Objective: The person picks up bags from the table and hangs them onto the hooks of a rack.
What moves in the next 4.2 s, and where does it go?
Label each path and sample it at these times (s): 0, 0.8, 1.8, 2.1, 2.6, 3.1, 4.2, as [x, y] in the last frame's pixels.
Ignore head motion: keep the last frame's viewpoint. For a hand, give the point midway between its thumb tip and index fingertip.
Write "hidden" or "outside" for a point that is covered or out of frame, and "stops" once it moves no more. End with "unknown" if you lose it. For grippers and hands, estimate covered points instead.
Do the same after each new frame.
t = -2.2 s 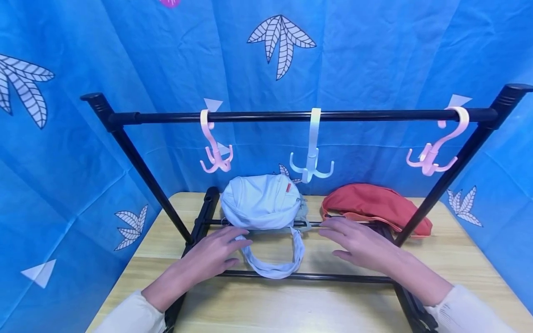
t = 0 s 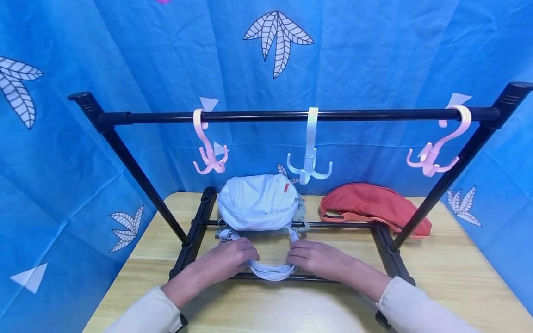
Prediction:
light blue shoulder bag: [259, 203] [259, 204] [261, 204] [262, 203] [264, 203] [268, 202] [279, 204]
left hand: [249, 265] [250, 264] [249, 253] [247, 249] [250, 242] [254, 235] [260, 226]
right hand: [288, 262] [291, 257] [296, 242] [296, 239] [298, 235] [303, 232] [316, 224]

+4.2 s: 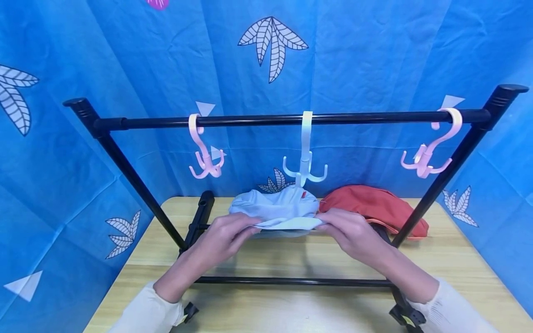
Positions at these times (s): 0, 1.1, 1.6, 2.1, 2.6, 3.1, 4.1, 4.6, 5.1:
light blue shoulder bag: [276, 207] [291, 214] [296, 216] [298, 217] [299, 226] [301, 226] [297, 219] [297, 221] [298, 226]
left hand: [257, 230] [265, 213] [269, 206] [273, 197] [277, 189] [281, 179] [284, 169] [283, 171] [283, 174]
right hand: [313, 227] [327, 217] [334, 212] [340, 201] [343, 186] [349, 174] [343, 157] [339, 158] [334, 161]

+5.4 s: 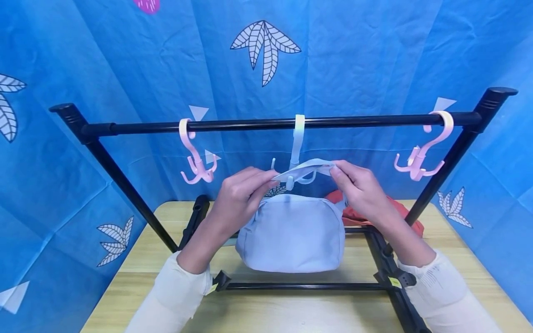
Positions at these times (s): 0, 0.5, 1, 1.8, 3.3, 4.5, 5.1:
light blue shoulder bag: [292, 234] [293, 238] [297, 243] stops
left hand: [275, 181] [273, 186] [274, 188] [272, 196] [270, 204] [267, 212] [257, 214]
right hand: [325, 170] [325, 175] [326, 183] [324, 196] [331, 202] [336, 204] [337, 205]

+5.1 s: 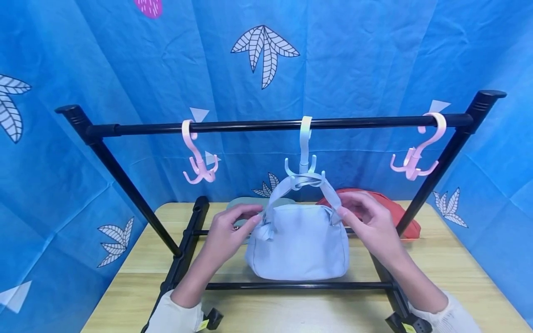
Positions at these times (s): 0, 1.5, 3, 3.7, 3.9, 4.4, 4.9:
left hand: [257, 213] [241, 224] [230, 237] [230, 241] stops
right hand: [336, 204] [339, 211] [297, 239] [270, 253] [262, 258] [250, 261] [241, 262]

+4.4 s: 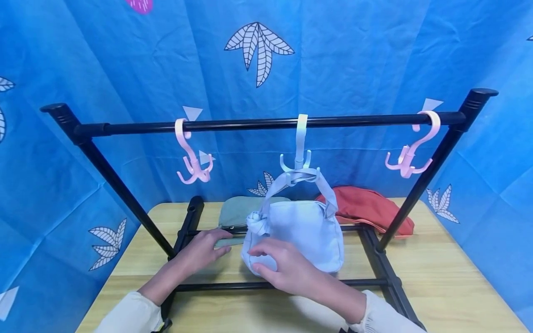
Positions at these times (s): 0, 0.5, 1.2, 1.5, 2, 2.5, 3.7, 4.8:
left hand: [228, 243] [228, 244] [226, 249] [225, 251] [225, 258] [220, 262] [214, 262] [211, 261]
right hand: [246, 262] [238, 262] [231, 260] [229, 260] [226, 259] [222, 260] [226, 268] [231, 264]

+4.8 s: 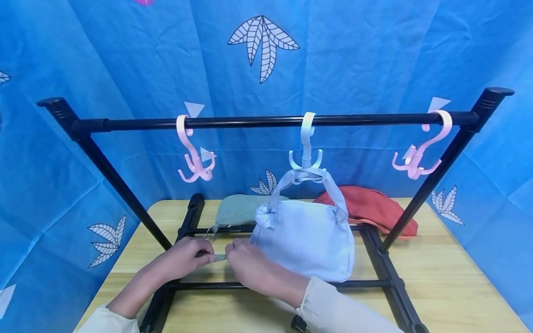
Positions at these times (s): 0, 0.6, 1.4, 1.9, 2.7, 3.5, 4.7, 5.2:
green shoulder bag: [242, 211] [238, 212] [230, 216] [227, 219] [223, 220] [204, 223] [202, 223] [202, 253]
left hand: [212, 260] [207, 257] [198, 245] [194, 239] [186, 230] [177, 218] [170, 197] [169, 191]
right hand: [232, 263] [234, 262] [221, 243] [220, 240] [214, 236] [211, 228] [213, 203] [214, 197]

